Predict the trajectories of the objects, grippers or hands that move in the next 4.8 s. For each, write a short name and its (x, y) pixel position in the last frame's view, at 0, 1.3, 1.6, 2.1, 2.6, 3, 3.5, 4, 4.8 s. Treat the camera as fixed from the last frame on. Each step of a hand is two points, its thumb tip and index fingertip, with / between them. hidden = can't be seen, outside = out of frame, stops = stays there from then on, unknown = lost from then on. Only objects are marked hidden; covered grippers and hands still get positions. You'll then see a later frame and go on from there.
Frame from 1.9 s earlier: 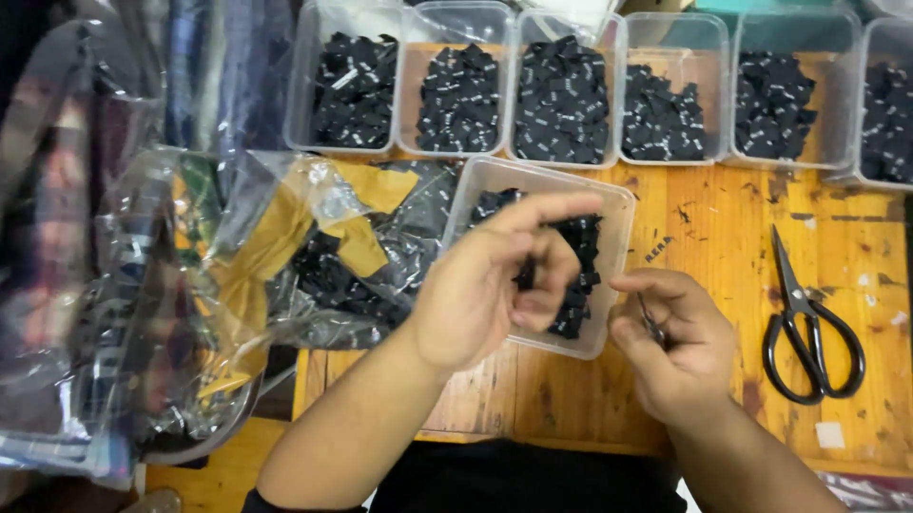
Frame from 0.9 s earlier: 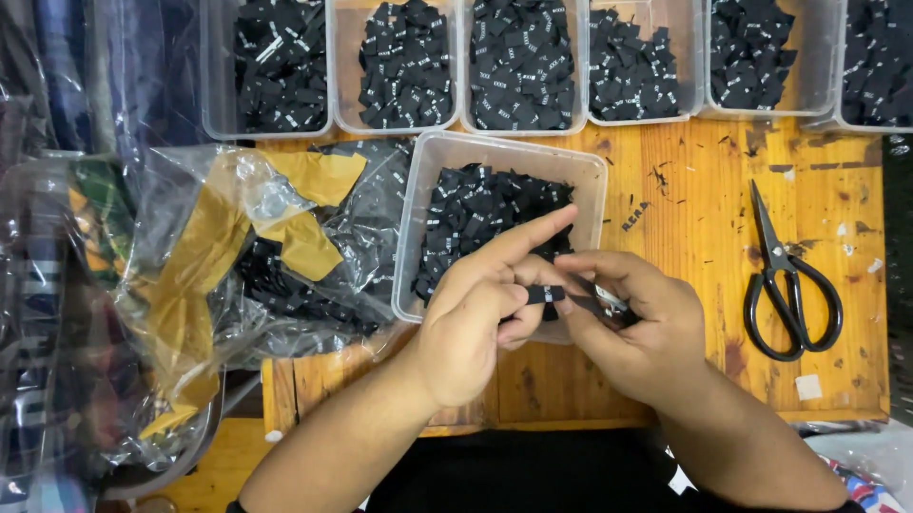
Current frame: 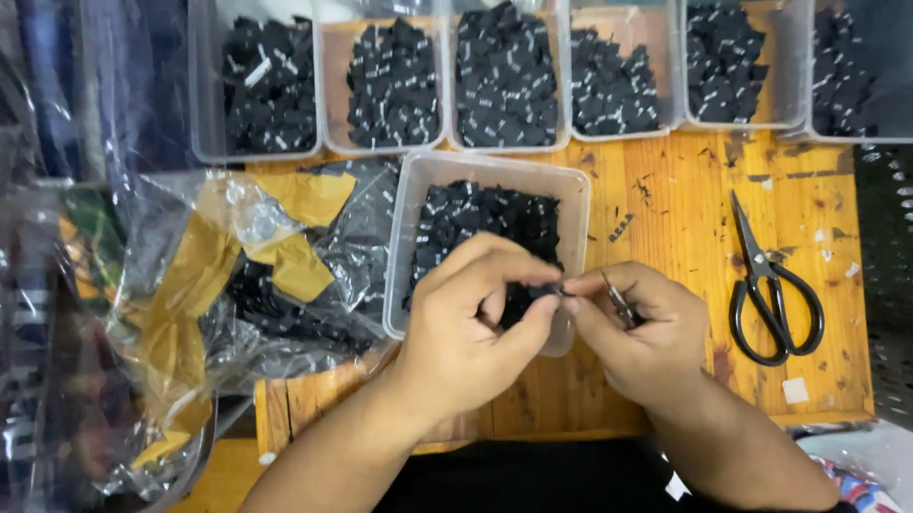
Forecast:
small metal thread snips: (621, 304) (641, 284) (593, 289) (581, 311) (580, 309) (579, 311) (580, 312) (588, 304) (596, 297)
small black fabric label: (548, 291) (525, 274) (532, 283) (540, 287) (541, 287) (538, 287) (540, 288) (537, 284) (401, 193)
left hand: (551, 296)/(554, 273) (536, 282)/(538, 251) (541, 291)/(538, 279) (538, 295)/(537, 279) (539, 298)/(534, 283) (537, 296)/(535, 283) (537, 296)/(534, 287) (530, 290)/(536, 275) (387, 201)/(397, 197)
right hand: (568, 298)/(575, 289) (605, 294)/(624, 210) (599, 305)/(575, 272) (568, 336)/(551, 282) (564, 330)/(550, 293) (563, 331)/(549, 293) (561, 329)/(547, 292) (579, 322)/(561, 279) (595, 319)/(572, 276)

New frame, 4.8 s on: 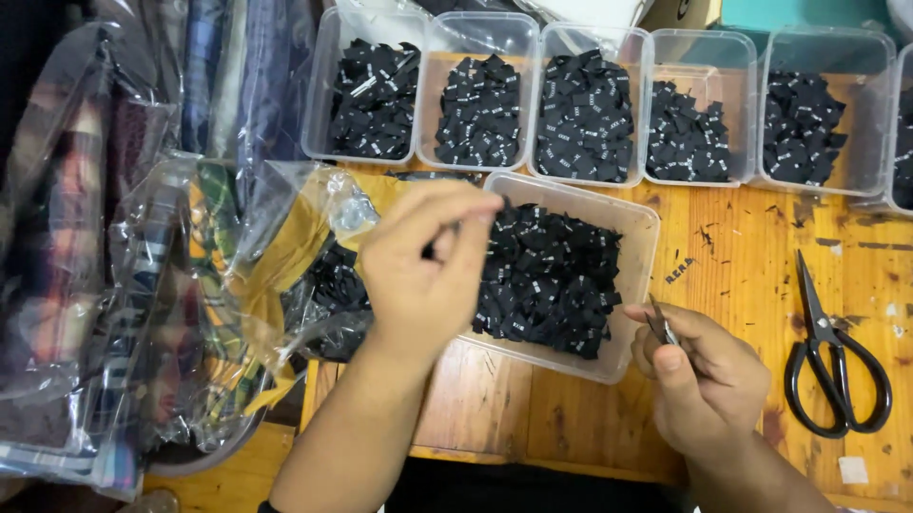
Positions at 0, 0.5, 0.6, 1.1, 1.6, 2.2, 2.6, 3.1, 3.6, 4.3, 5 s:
small metal thread snips: (665, 331) (671, 334) (667, 333) (628, 358) (630, 364) (688, 350) (685, 350) (688, 350) (680, 348) (681, 352) (673, 351)
small black fabric label: hidden hidden hidden (559, 333) (589, 348) (630, 335) (632, 333) (633, 331) (629, 328) (629, 334) (625, 336)
left hand: (486, 210)/(500, 207) (406, 168)/(385, 112) (410, 169)/(383, 110) (553, 291)/(624, 261) (571, 340)/(642, 263) (613, 338)/(652, 315) (634, 354)/(641, 326) (621, 336)/(626, 330) (619, 334)/(618, 322) (610, 336)/(612, 323) (618, 346)/(616, 343)
right hand: (663, 352)/(640, 308) (671, 360)/(646, 310) (666, 357)/(642, 310) (580, 372)/(592, 322) (587, 366)/(593, 341) (642, 335)/(649, 335) (640, 338)/(648, 333) (647, 337)/(647, 326) (633, 334)/(642, 329) (640, 337)/(645, 335) (632, 338)/(633, 332)

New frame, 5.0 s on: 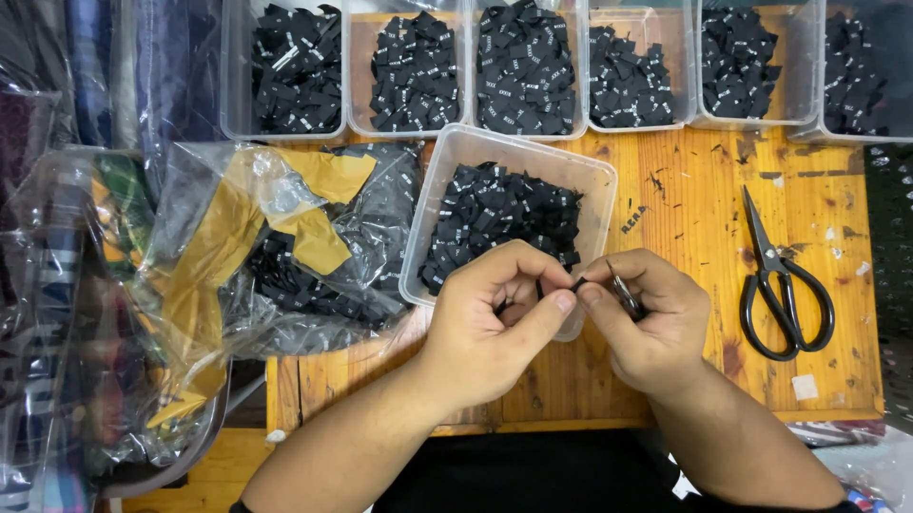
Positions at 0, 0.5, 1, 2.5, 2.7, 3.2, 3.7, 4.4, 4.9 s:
small metal thread snips: (625, 295) (622, 294) (620, 293) (619, 292) (618, 292) (619, 293) (618, 294) (627, 296) (645, 296)
right hand: (585, 287)/(585, 282) (585, 285)/(585, 283) (585, 285)/(583, 283) (584, 286)/(582, 282) (585, 286)/(583, 281) (584, 286)/(584, 281) (586, 288)/(583, 281) (591, 286)/(591, 284) (609, 287)/(612, 286)

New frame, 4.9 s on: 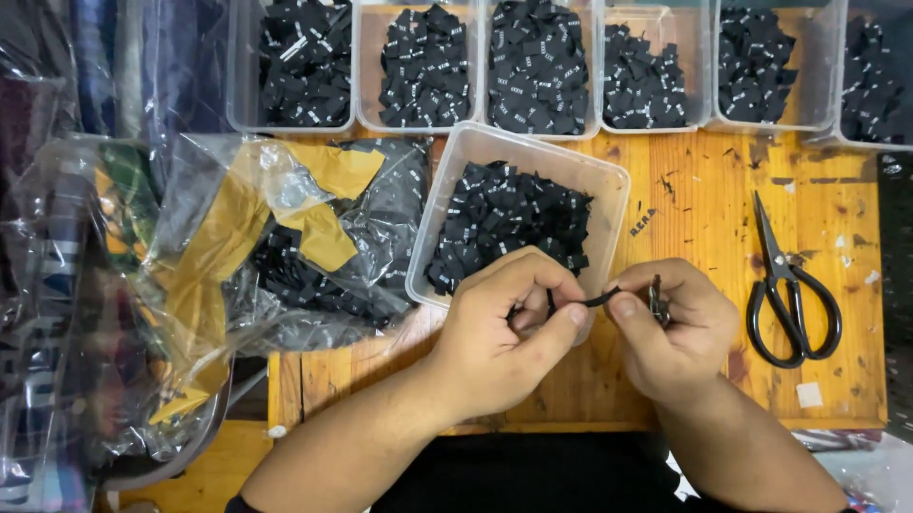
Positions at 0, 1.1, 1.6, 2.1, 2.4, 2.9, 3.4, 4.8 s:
small metal thread snips: (656, 302) (661, 298) (648, 307) (614, 310) stops
small black fabric label: (599, 299) (588, 288) (585, 295) (554, 276) (547, 280) (546, 280) (547, 283) (560, 290)
left hand: (581, 308)/(578, 308) (578, 295)/(577, 294) (591, 302)/(591, 298) (549, 279)/(554, 275) (552, 287)/(555, 280) (551, 288)/(555, 280) (553, 289)/(558, 284) (562, 301)/(565, 294)
right hand: (619, 292)/(622, 291) (620, 296)/(615, 277) (604, 298)/(609, 292) (601, 330)/(590, 285) (589, 337)/(575, 280) (591, 333)/(575, 279) (591, 333)/(577, 282) (595, 332)/(576, 290)

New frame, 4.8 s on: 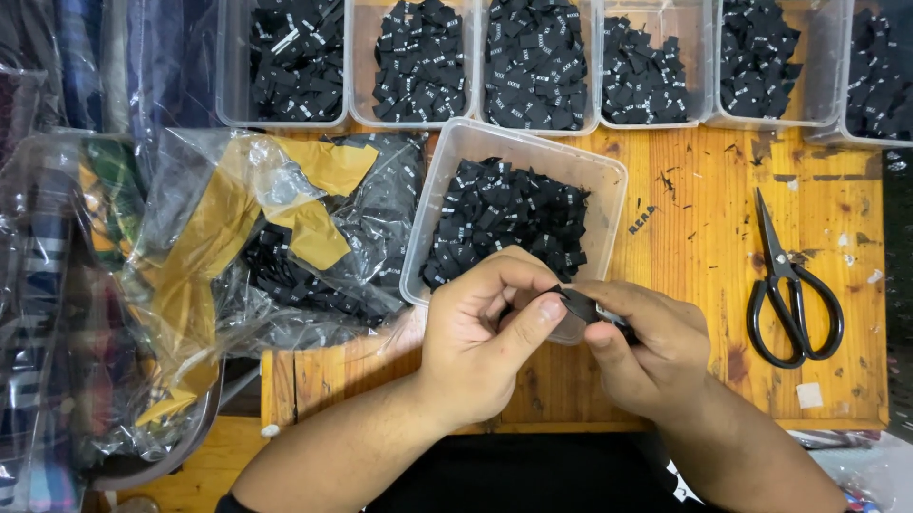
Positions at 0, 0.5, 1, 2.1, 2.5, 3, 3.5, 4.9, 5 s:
small metal thread snips: (603, 315) (597, 313) (596, 316) (607, 312) (599, 317) (601, 319) (604, 316) (640, 313) (637, 321)
small black fabric label: (553, 291) (552, 290) (549, 288) (560, 300) (563, 303) (562, 302) (567, 296) (591, 286) (581, 289)
left hand: (555, 302)/(559, 294) (556, 300)/(557, 296) (550, 297)/(554, 292) (558, 308)/(569, 304) (558, 307)/(567, 299) (563, 303)/(570, 296) (562, 302)/(571, 285) (569, 304)/(599, 292) (579, 308)/(591, 292)
right hand: (589, 334)/(571, 290) (592, 333)/(577, 293) (583, 341)/(564, 292) (607, 331)/(578, 292) (592, 340)/(573, 297) (590, 342)/(569, 297) (596, 334)/(568, 295) (599, 309)/(602, 303) (595, 316)/(594, 310)

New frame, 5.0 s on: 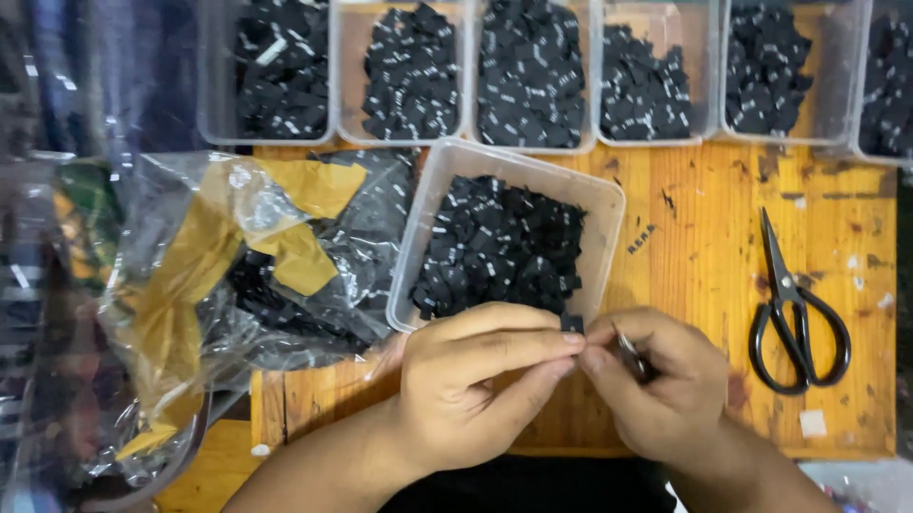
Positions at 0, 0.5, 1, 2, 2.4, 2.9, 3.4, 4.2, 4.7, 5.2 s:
small metal thread snips: (632, 356) (621, 353) (630, 335) (576, 374) (585, 360) (609, 342) (642, 336) (647, 327) (641, 339) (648, 334)
small black fabric label: (572, 325) (528, 343) hidden hidden hidden hidden hidden hidden hidden hidden
small black fabric label: hidden hidden hidden (508, 366) (520, 355) (548, 324) (558, 326) (580, 324) (575, 333) (576, 334)
left hand: (567, 354)/(580, 338) (544, 341)/(557, 332) (292, 150)/(282, 109) (469, 370)/(556, 245) (501, 387)/(567, 255) (528, 380)/(566, 252) (551, 333)/(552, 254) (545, 347)/(553, 280) (566, 351)/(572, 337) (567, 356)/(568, 327)
right hand: (589, 349)/(588, 342) (578, 357)/(578, 335) (600, 337)/(583, 319) (512, 377)/(534, 334) (530, 358)/(560, 332) (553, 332)/(591, 307) (596, 315)/(601, 301) (602, 322)/(608, 325) (592, 333)/(596, 329) (600, 332)/(603, 332)

